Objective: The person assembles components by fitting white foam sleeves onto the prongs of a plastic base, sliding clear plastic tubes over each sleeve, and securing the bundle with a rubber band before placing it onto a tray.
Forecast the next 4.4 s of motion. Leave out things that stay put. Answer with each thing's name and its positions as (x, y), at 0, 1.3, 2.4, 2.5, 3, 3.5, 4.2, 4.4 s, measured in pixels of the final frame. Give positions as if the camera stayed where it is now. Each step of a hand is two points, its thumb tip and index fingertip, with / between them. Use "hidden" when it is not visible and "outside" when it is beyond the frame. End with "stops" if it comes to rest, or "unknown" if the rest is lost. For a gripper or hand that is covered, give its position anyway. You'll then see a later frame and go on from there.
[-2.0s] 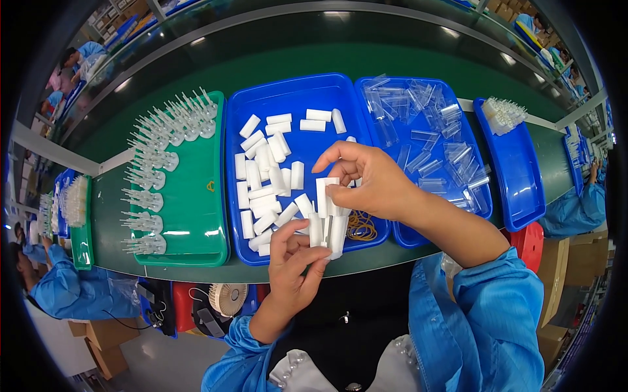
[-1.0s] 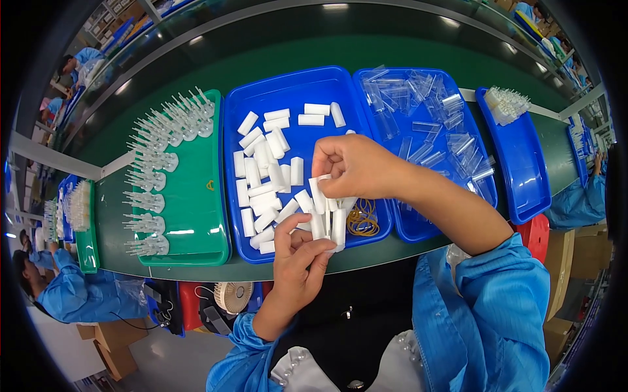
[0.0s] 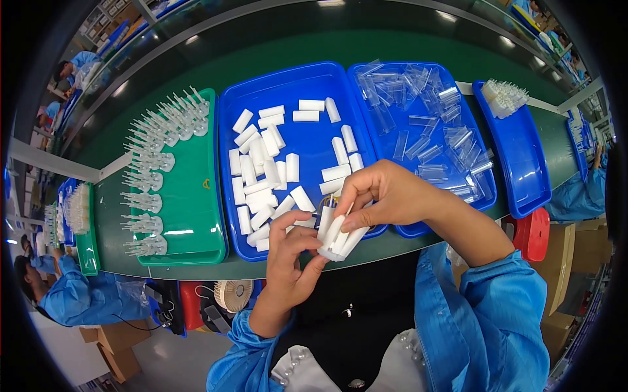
pronged plastic base: (336, 240) (341, 230) (370, 219) (371, 217) (361, 208) stops
clear plastic tube: (430, 154) (430, 154) hidden hidden (427, 160) (408, 199) (390, 208) (386, 208)
left hand: (326, 253)/(320, 240) (325, 243)/(325, 220) (369, 235)/(370, 218) (370, 233)/(370, 217) (370, 225)/(367, 206) (376, 227)/(374, 209) (370, 217)/(366, 205) (367, 214)/(366, 207)
right hand: (345, 230)/(336, 214) (375, 221)/(361, 201) (437, 161)/(432, 156) (432, 159)/(428, 154) (429, 167)/(421, 152) (407, 204)/(405, 169) (397, 206)/(393, 187) (396, 207)/(392, 189)

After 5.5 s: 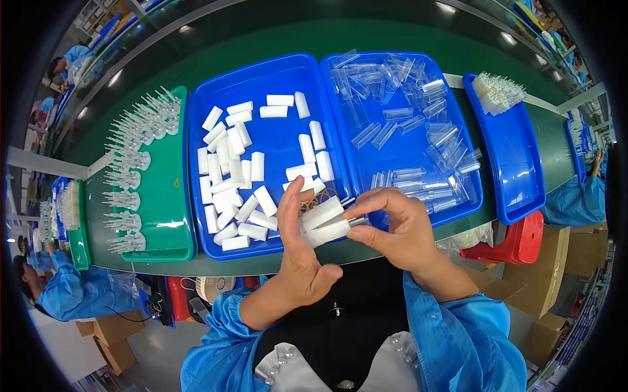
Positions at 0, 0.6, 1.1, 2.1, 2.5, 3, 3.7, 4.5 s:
pronged plastic base: (322, 222) (336, 232) (333, 224) (317, 209) (316, 210) (316, 207) (317, 205) (315, 217)
clear plastic tube: (384, 134) (384, 134) (379, 149) (363, 196) (353, 200) (348, 205) (346, 201) (320, 228)
left hand: (342, 273)/(297, 191) (340, 255)/(339, 224) (334, 241)/(328, 221) (328, 225)/(321, 208) (330, 227)/(323, 209) (324, 216)/(318, 203) (315, 212)/(319, 207) (304, 260)/(283, 187)
right hand: (350, 231)/(353, 214) (351, 262)/(359, 252) (391, 146)/(383, 133) (359, 207)/(362, 162) (353, 205)/(351, 165) (353, 211)/(350, 181) (352, 202)/(346, 177) (329, 233)/(332, 212)

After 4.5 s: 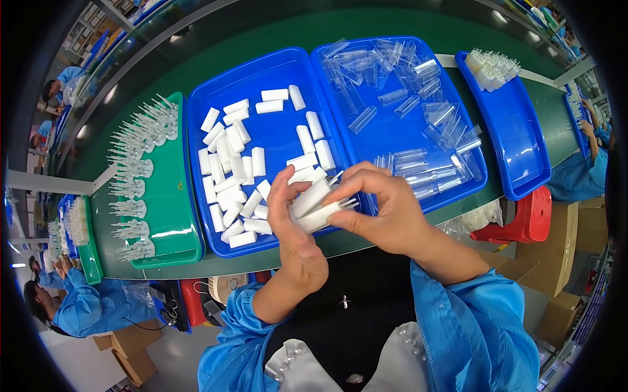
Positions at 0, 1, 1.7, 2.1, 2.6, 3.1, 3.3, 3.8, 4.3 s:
clear plastic tube: (362, 120) hidden (374, 164) (350, 178) (347, 188) (345, 198) (345, 192) (345, 192) (319, 225)
left hand: (307, 250)/(282, 179) (322, 223)/(316, 203) (324, 214)/(320, 193) (328, 216)/(322, 197) (328, 211)/(319, 198) (315, 208)/(320, 202) (319, 208)/(320, 202) (327, 216)/(318, 201) (341, 246)/(298, 188)
right hand: (332, 221)/(333, 199) (370, 126)/(359, 117) (367, 177)/(359, 146) (351, 184)/(344, 144) (349, 193)/(342, 169) (350, 205)/(348, 179) (348, 200)/(345, 176) (354, 194)/(348, 176) (340, 221)/(346, 186)

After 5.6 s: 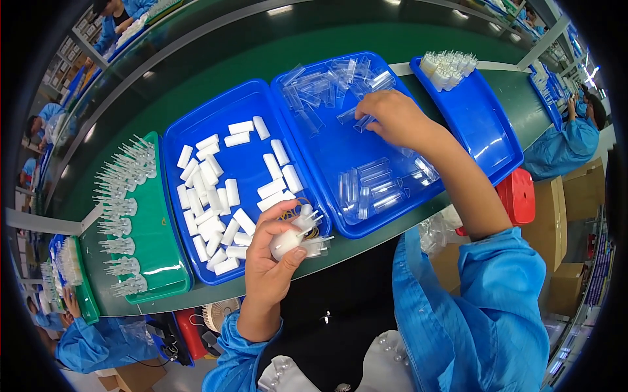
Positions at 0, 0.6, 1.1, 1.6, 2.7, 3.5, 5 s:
pronged plastic base: (297, 236) (282, 222) (283, 222) (280, 221) (284, 220) (289, 235) (285, 224)
clear plastic tube: (364, 122) (341, 164) (310, 190) (300, 205) (298, 210) (290, 245) hidden
left hand: (305, 247)/(297, 233) (293, 234)/(284, 216) (295, 234)/(286, 218) (293, 231)/(283, 216) (287, 233)/(288, 227) (320, 277)/(250, 218) (286, 238)/(275, 220)
right hand: (366, 127)/(358, 118) (336, 178)/(339, 161) (312, 204)/(306, 163) (306, 211)/(302, 189) (307, 219)/(302, 197) (310, 250)/(308, 218) (355, 120)/(342, 110)

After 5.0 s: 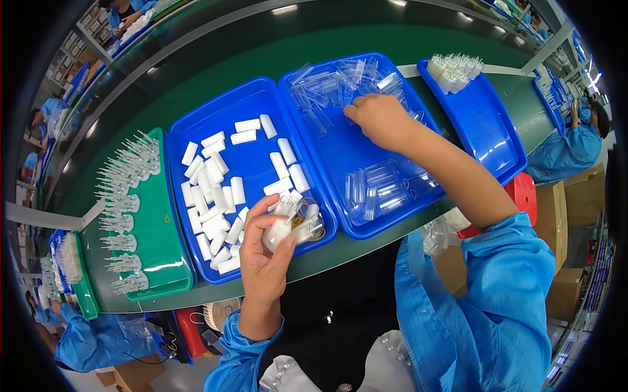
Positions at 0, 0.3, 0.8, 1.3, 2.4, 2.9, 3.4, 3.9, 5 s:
pronged plastic base: (291, 224) (285, 223) (288, 218) (291, 221) (293, 218) (293, 217) (293, 220) (293, 221) (296, 236)
clear plastic tube: hidden (325, 169) (312, 198) (316, 207) (319, 212) (316, 210) (314, 221) (310, 225) (298, 250)
left hand: (291, 238)/(281, 220) (295, 235)/(285, 216) (300, 231)/(294, 215) (302, 231)/(293, 218) (298, 230)/(297, 216) (301, 232)/(300, 218) (307, 237)/(302, 221) (307, 238)/(301, 221) (316, 273)/(261, 217)
right hand: (362, 120)/(349, 110) (332, 164)/(314, 138) (316, 205)/(307, 177) (320, 214)/(313, 191) (321, 221)/(316, 200) (322, 217)/(315, 196) (331, 217)/(324, 197) (328, 223)/(324, 202) (320, 259)/(315, 238)

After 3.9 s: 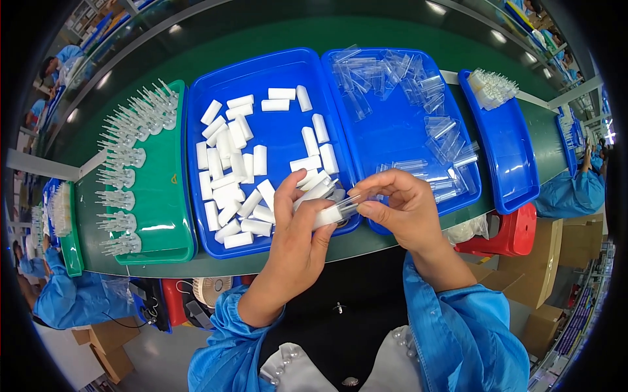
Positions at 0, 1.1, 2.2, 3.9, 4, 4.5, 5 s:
pronged plastic base: (320, 202) (327, 219) (248, 215) (359, 242) (367, 243) (414, 226) (508, 96)
clear plastic tube: (341, 209) (330, 234) hidden hidden hidden hidden hidden
yellow rubber band: hidden hidden (298, 207) (365, 239) (359, 247) (414, 223) hidden
left hand: (331, 222)/(329, 204) (336, 261)/(300, 192) (217, 211)/(243, 185) (376, 250)/(343, 176) (378, 246)/(351, 173) (394, 270)/(389, 188) (280, 246)/(262, 208)
right hand: (360, 210)/(358, 187) (346, 248)/(346, 225) (301, 199)/(300, 189) (369, 266)/(362, 225) (369, 256)/(372, 229) (421, 232)/(433, 204) (502, 89)/(511, 91)

